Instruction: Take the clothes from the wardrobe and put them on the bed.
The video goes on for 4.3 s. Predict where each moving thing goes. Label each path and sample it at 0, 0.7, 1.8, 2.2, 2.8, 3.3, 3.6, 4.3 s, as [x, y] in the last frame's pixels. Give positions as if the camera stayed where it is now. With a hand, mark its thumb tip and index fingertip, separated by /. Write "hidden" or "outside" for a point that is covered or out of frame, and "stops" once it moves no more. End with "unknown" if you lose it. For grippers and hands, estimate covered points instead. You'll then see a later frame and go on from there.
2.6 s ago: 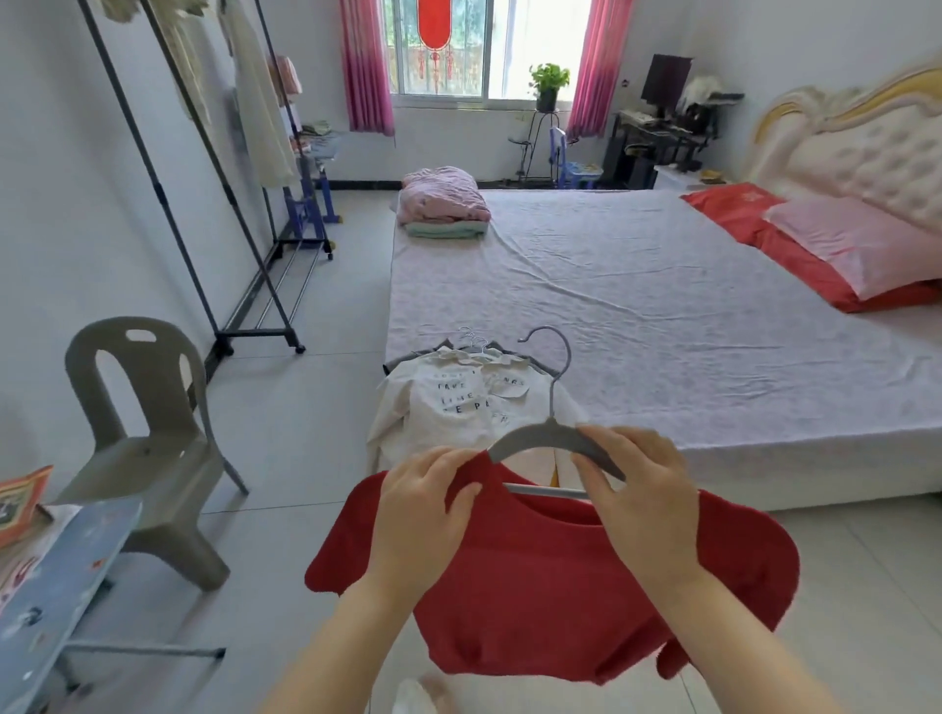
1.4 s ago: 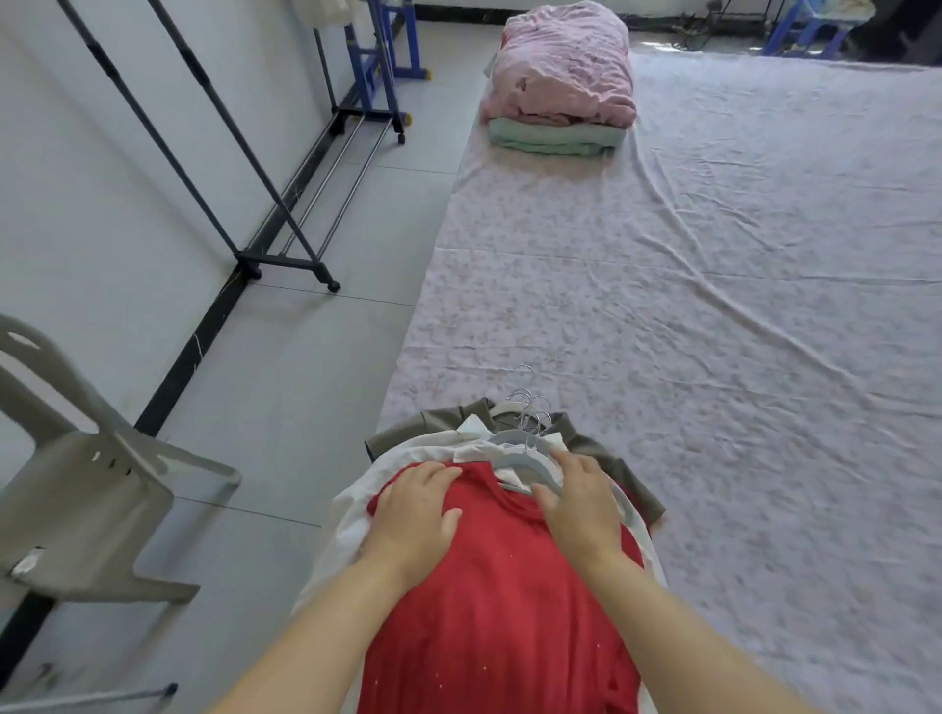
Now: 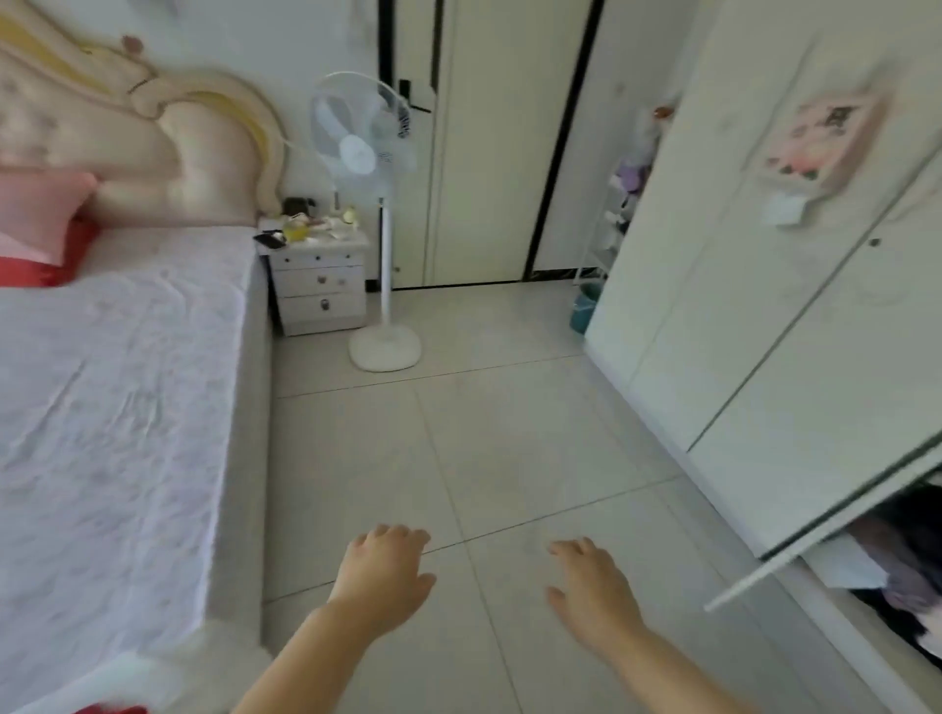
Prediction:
left hand: [436, 559]/[432, 520] outside outside outside outside outside outside outside
right hand: [546, 574]/[545, 535] outside outside outside outside outside outside outside

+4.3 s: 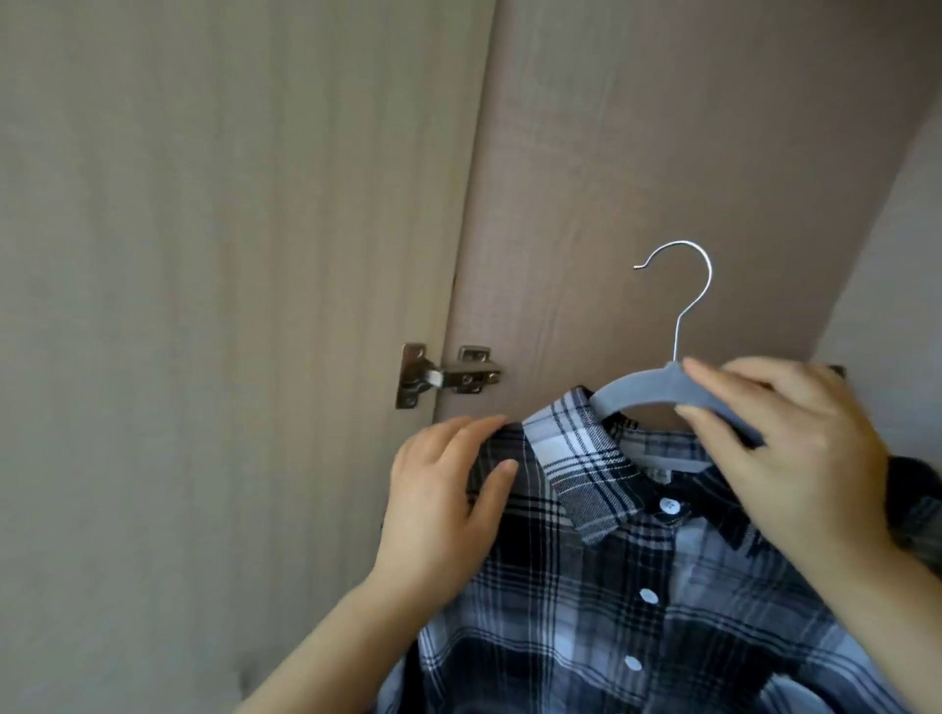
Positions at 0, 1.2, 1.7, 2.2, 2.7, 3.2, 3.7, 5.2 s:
black and white plaid shirt on a hanger: [633, 611] outside hidden hidden hidden hidden hidden hidden

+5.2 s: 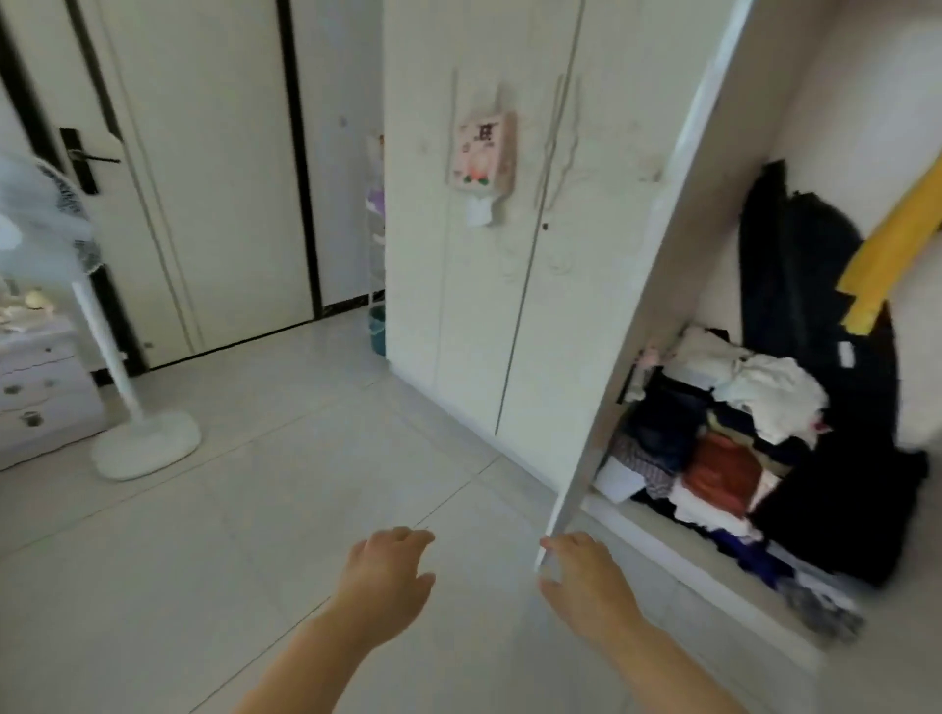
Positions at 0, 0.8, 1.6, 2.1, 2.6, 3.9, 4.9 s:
yellow sweater on a hanger: [898, 243] [898, 243] [898, 243] [898, 243] outside [847, 185] [755, 310]
left hand: [435, 557]/[436, 513] [813, 276]/[825, 251] [917, 113]/[925, 85] [918, 76]/[928, 49] [928, 74]/[940, 47] [834, 141]/[825, 125] [714, 322]/[687, 322]
right hand: [536, 565]/[536, 525] [874, 308]/[887, 280] outside outside outside [892, 115]/[899, 99] [707, 277]/[699, 264]

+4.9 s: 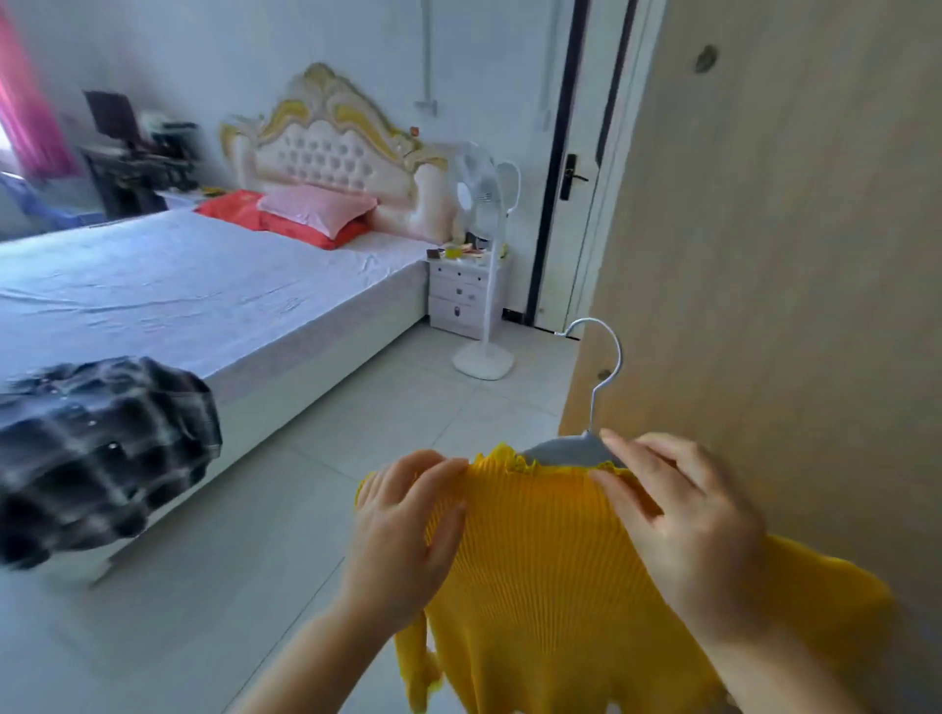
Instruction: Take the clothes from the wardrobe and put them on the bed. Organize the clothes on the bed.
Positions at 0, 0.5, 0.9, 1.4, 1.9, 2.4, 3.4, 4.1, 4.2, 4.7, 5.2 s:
yellow sweater on a hanger: [552, 589] [288, 505] [194, 459] [124, 406] [61, 379] [59, 401] [78, 421] stops
left hand: [461, 497]/[463, 467] [118, 426]/[131, 411] [45, 381]/[43, 375] outside outside outside [13, 303]/[17, 295] [180, 361]/[215, 353] [186, 403]/[227, 394] outside unknown
right hand: [600, 461]/[611, 428] [229, 379]/[245, 352] [137, 331]/[140, 313] [61, 294]/[61, 281] outside outside [72, 305]/[89, 299] [178, 404]/[214, 398] [170, 455]/[208, 455] outside unknown

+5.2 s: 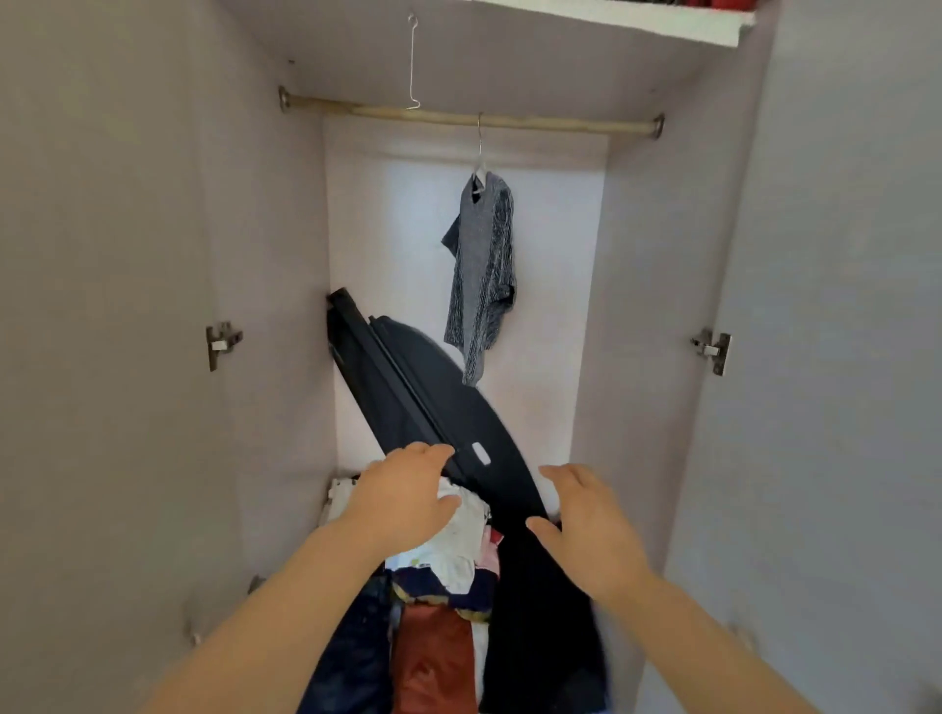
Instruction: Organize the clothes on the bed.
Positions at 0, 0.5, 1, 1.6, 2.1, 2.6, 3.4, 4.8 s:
dark gray knit T-shirt on a hanger: [481, 272] [481, 272] [481, 272] [476, 260] [462, 246] [393, 383] outside hidden
left hand: [461, 487]/[454, 434] [446, 306]/[435, 273] [436, 239]/[429, 209] [421, 232]/[416, 202] [410, 192]/[401, 159] [332, 340]/[317, 333] outside unknown
right hand: [525, 509]/[536, 458] [465, 297]/[468, 262] [454, 208]/[454, 175] [487, 179]/[494, 155] [469, 158]/[468, 138] [384, 306]/[378, 291] outside unknown

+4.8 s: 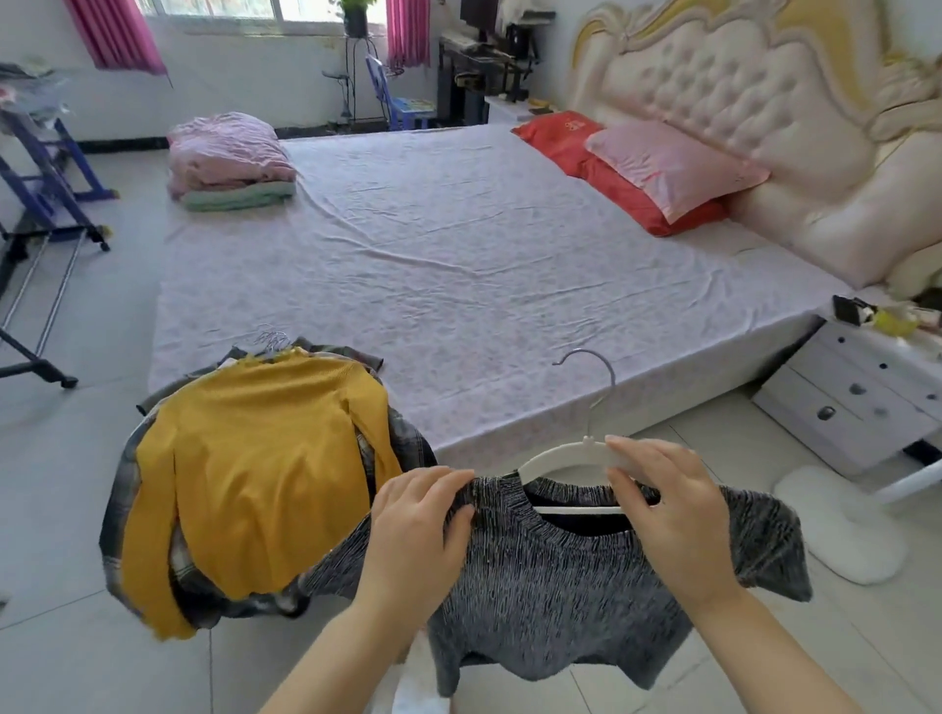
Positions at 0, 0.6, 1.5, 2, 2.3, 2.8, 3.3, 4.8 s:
yellow sweater on a hanger: [258, 471] [258, 471] [258, 471] [258, 471] [258, 471] [258, 471] [258, 471] [376, 357]
dark gray knit T-shirt on a hanger: [545, 596] [516, 334] [468, 347] [459, 328] stops
left hand: [465, 509]/[469, 477] [463, 315]/[464, 303] [415, 318]/[407, 310] [413, 308]/[404, 301] [388, 302]/[378, 296] [292, 328]/[282, 321] [225, 366]/[220, 357] [347, 272]/[348, 273]
right hand: [608, 469]/[610, 439] [538, 292]/[531, 274] [455, 309]/[452, 300] [452, 314]/[448, 305] [433, 304]/[426, 297] [357, 324]/[355, 315] [282, 347]/[284, 342] [408, 286]/[413, 266]

